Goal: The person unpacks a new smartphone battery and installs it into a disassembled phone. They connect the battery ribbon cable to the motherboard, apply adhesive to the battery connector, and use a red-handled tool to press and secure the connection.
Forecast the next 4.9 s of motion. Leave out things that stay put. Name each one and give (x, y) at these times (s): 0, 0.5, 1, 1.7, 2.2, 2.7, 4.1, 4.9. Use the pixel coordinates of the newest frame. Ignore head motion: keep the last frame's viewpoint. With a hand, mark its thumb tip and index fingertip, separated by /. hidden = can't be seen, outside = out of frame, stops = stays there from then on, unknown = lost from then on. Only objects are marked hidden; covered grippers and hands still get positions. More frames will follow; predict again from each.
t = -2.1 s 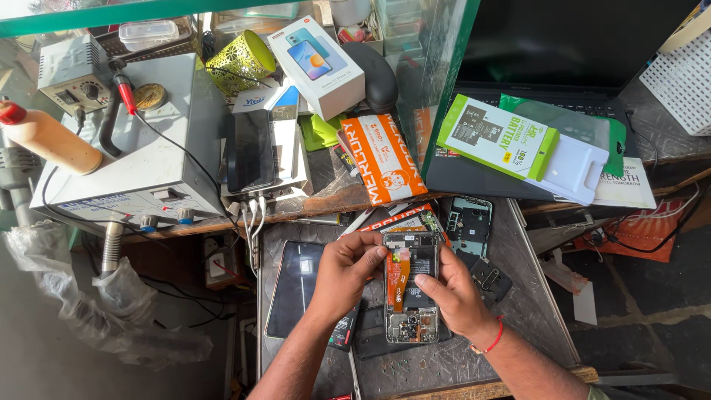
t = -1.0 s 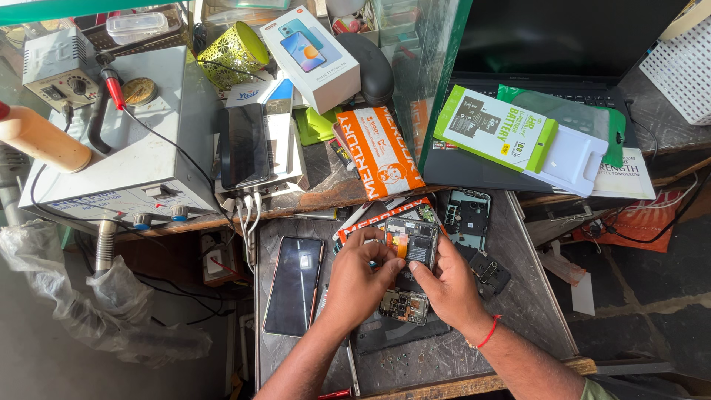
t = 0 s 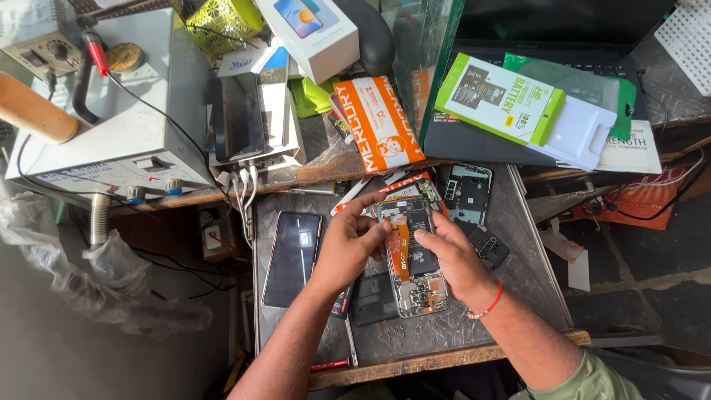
opened smartphone with black battery and orange ribbon cable: (412, 257) (411, 257) (409, 258) (411, 206) (411, 222) (412, 231) (418, 234) (413, 240)
white charging cable: (246, 217) (246, 217) (246, 217) (246, 217) (246, 217) (251, 217) (252, 255) (256, 214)
left hand: (389, 226)/(385, 198) (394, 230)/(392, 212) (393, 233)/(395, 219) (373, 208)/(364, 207) (238, 242)/(238, 237) (249, 221)/(249, 230) (261, 306)/(259, 311) (237, 217)/(245, 213)
right hand: (418, 234)/(401, 216) (412, 238)/(398, 221) (412, 242)/(400, 226) (427, 241)/(395, 208) (427, 244)/(400, 234) (422, 231)/(405, 217) (428, 232)/(418, 207) (421, 238)/(411, 215)

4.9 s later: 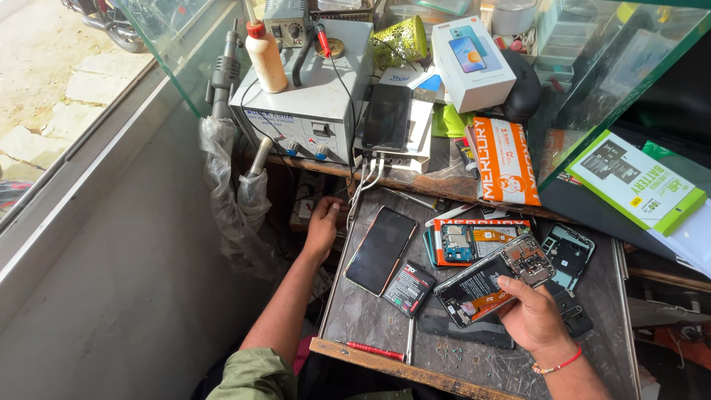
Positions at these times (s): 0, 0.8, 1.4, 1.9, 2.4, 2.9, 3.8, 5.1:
opened smartphone with black battery and orange ribbon cable: (494, 280) (492, 286) (485, 290) (480, 289) (482, 289) (501, 278) (491, 278) (491, 281)
white charging cable: (352, 208) (326, 238) (299, 282) (309, 307) (342, 293) (330, 313) stops
left hand: (338, 204)/(344, 203) (288, 301)/(281, 314) (243, 370)/(242, 373) (290, 309)/(296, 313) (371, 294)/(380, 296) (431, 323)/(441, 312) (437, 305)/(432, 315) (433, 308)/(430, 318)
right hand: (504, 281)/(498, 257) (503, 286)/(496, 259) (497, 291)/(490, 259) (491, 289)/(484, 262) (496, 288)/(488, 263) (517, 272)/(502, 251) (501, 279)/(493, 255) (502, 280)/(495, 256)

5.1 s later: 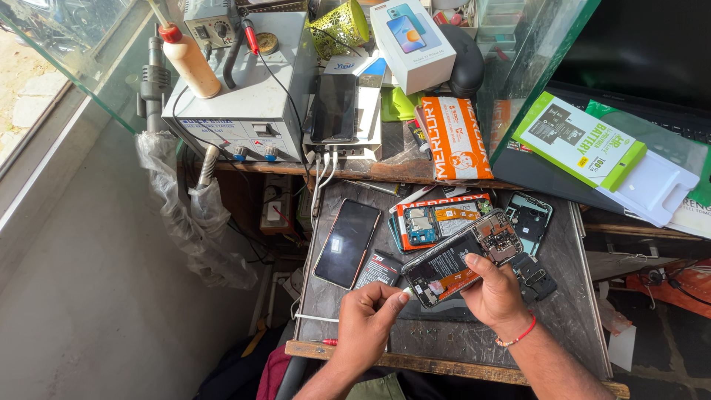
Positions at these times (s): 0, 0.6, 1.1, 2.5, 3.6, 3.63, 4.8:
opened smartphone with black battery and orange ribbon cable: (461, 259) (521, 237) (516, 256) (535, 310) stops
white charging cable: (300, 314) (313, 320) (289, 337) hidden hidden hidden hidden
red precision screwdriver: (330, 342) (330, 342) (330, 342) (507, 294) stops
left hand: (405, 294)/(405, 304) (310, 281)/(309, 284) (383, 296)/(373, 283) (472, 304)/(475, 267) (472, 314)/(471, 304) (472, 314)/(471, 304) (473, 320)/(468, 307)
right hand: (471, 257)/(463, 234) (530, 237)/(518, 225) (541, 243)/(506, 207) (577, 299)/(530, 264) (572, 295)/(534, 262) stops

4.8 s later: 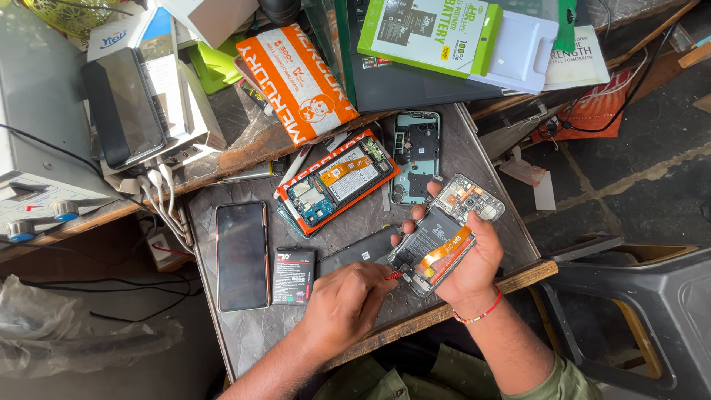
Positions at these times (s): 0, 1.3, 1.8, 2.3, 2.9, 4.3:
red precision screwdriver: (391, 277) (386, 274) (387, 274) (368, 272) (382, 269) (365, 267)
left hand: (391, 286)/(377, 281) (392, 284)/(380, 269) (393, 283)/(380, 269) (388, 274)/(366, 265) (387, 278)/(377, 268) (388, 273)/(363, 255)

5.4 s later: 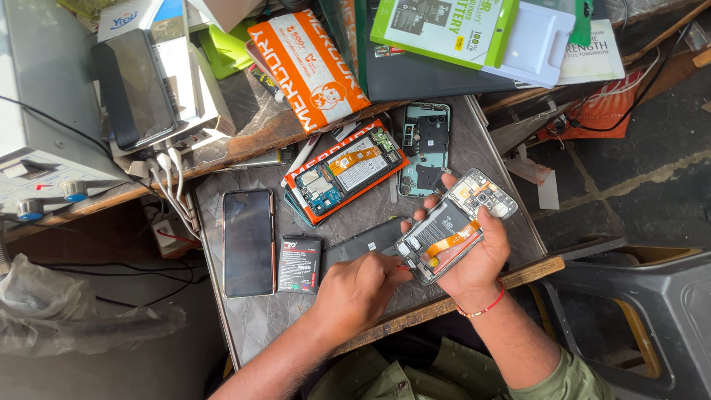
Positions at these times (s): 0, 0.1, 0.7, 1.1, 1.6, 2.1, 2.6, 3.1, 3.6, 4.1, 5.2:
red precision screwdriver: (397, 268) (395, 271) (385, 265) (390, 265) (394, 277) (410, 279) (406, 279) (404, 274) (400, 277) (415, 277) (410, 271)
left hand: (409, 274)/(392, 267) (408, 280)/(392, 269) (406, 273)/(388, 259) (402, 275)/(386, 254) (412, 283)/(392, 269) (417, 290)/(403, 278) (412, 290)/(401, 274) (412, 288)/(399, 269) (420, 282)/(398, 271) (417, 288)/(411, 277) (418, 288)/(404, 267)

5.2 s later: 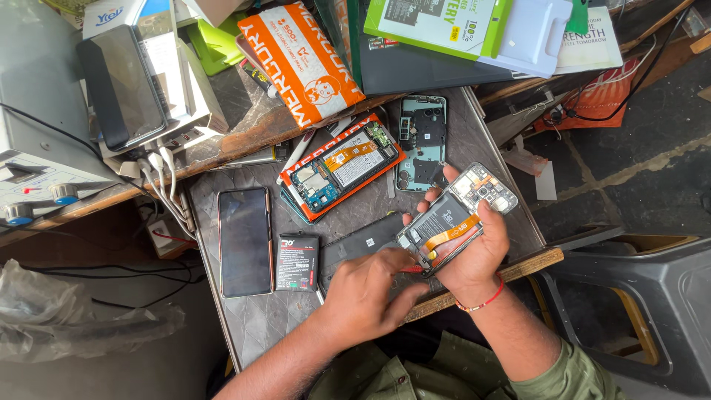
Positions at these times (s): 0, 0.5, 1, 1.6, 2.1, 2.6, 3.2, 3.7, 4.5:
opened smartphone with black battery and orange ribbon cable: (457, 219) (454, 219) (456, 221) (458, 220) (457, 221) (458, 220) (460, 219) (461, 219) (437, 217)
red precision screwdriver: (410, 269) (403, 268) (374, 252) (390, 272) (392, 276) (397, 270) (368, 253) (389, 250) (417, 294)
left hand: (419, 285)/(403, 264) (419, 276)/(396, 257) (392, 257)/(375, 237) (412, 277)/(392, 258) (419, 281)/(394, 261) (413, 278)/(396, 258) (393, 260)/(364, 237) (393, 267)/(396, 248) (408, 287)/(419, 271)
right hand: (487, 201)/(446, 169) (486, 201)/(444, 170) (490, 203)/(448, 171) (490, 203)/(448, 170) (490, 202)/(447, 171) (489, 200)/(449, 170) (491, 198)/(450, 167) (491, 200)/(450, 168) (447, 202)/(416, 169)

